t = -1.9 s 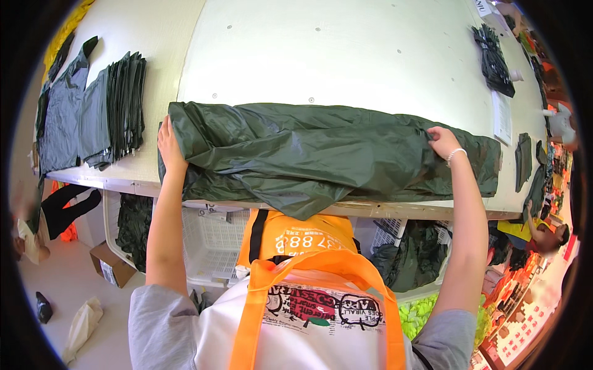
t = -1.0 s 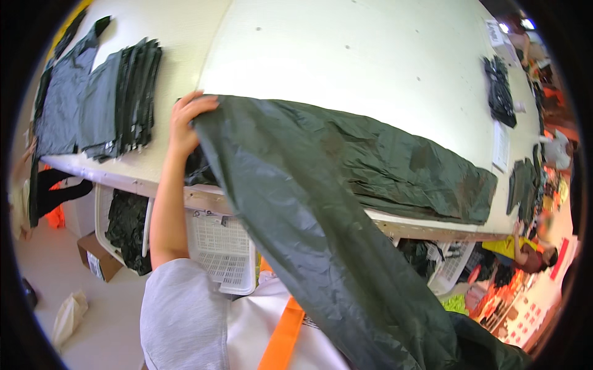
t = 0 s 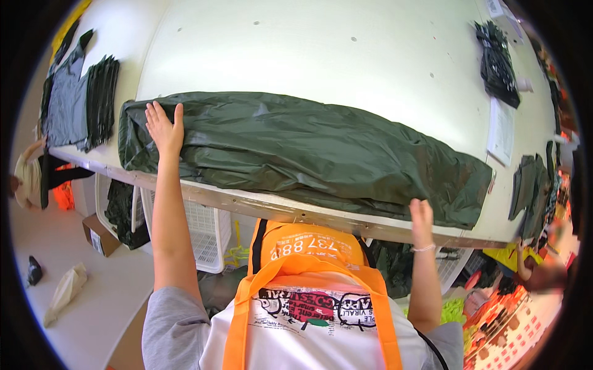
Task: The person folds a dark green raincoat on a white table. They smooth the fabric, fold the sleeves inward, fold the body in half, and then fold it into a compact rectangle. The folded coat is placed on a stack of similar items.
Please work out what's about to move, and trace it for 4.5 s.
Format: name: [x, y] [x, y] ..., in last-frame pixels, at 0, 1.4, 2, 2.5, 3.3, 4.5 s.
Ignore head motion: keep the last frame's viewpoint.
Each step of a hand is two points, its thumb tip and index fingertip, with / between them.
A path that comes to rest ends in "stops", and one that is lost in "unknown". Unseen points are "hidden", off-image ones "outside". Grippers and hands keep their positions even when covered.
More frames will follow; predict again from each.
dark green raincoat: [310, 153] [297, 144] [292, 123] [192, 137] [202, 133] [202, 140]
left hand: [181, 106]/[153, 102] [305, 138]/[290, 108] [316, 129]/[300, 102] [307, 141]/[294, 121] [289, 158]/[279, 138] [264, 170]/[279, 154]
right hand: [418, 200]/[413, 195] [437, 199]/[428, 201] [520, 103]/[488, 64] [142, 119]/[137, 109] [279, 94]/[292, 98] [201, 108]/[209, 108]

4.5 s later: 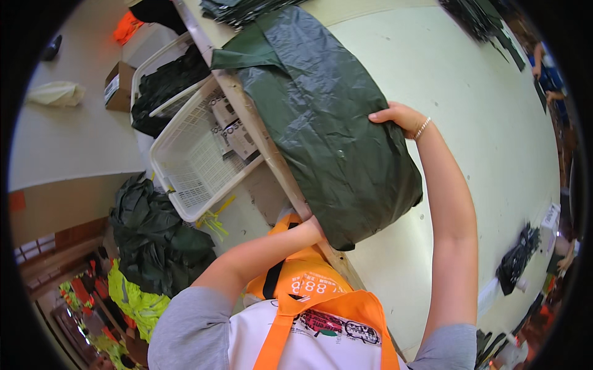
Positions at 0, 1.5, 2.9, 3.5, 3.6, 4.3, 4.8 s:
dark green raincoat: [324, 129] [308, 93] [315, 114] [311, 104] [312, 108] [305, 91] [305, 93]
left hand: [343, 199]/[365, 201] [270, 44]/[271, 44] [245, 84]/[240, 89] [257, 70]/[238, 62] [264, 74]/[255, 65] [239, 110]/[259, 95] [245, 103]/[261, 94]
right hand: [368, 118]/[363, 119] [293, 98]/[297, 81] [384, 94]/[387, 93] [325, 43]/[329, 42] [324, 48]/[328, 38] [350, 83]/[321, 19] [352, 55]/[357, 48]

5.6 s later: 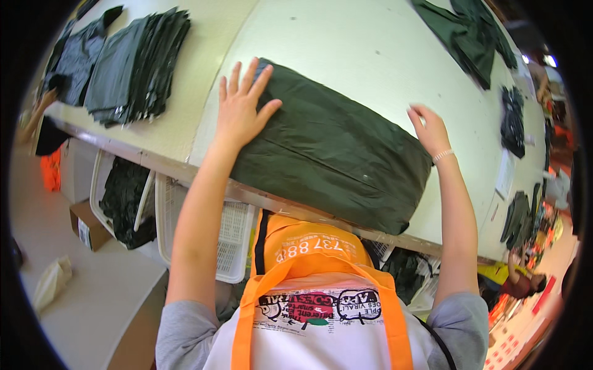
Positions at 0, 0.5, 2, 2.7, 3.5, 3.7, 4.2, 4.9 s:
dark green raincoat: [332, 150] [352, 165] [354, 163] [359, 166] [346, 146] [341, 140] [356, 161] [363, 166]
left hand: [277, 103]/[269, 70] [297, 107]/[288, 81] [306, 125]/[304, 95] [357, 167]/[361, 137] [305, 72]/[280, 61] [299, 74]/[283, 73] [311, 98]/[303, 69] [376, 167]/[377, 143]
right hand: [407, 111]/[409, 108] [429, 143]/[430, 155] [399, 182]/[417, 161] [433, 202]/[430, 194] [426, 154]/[425, 151] [426, 158]/[427, 154] [409, 159]/[417, 142] [430, 213]/[439, 197]

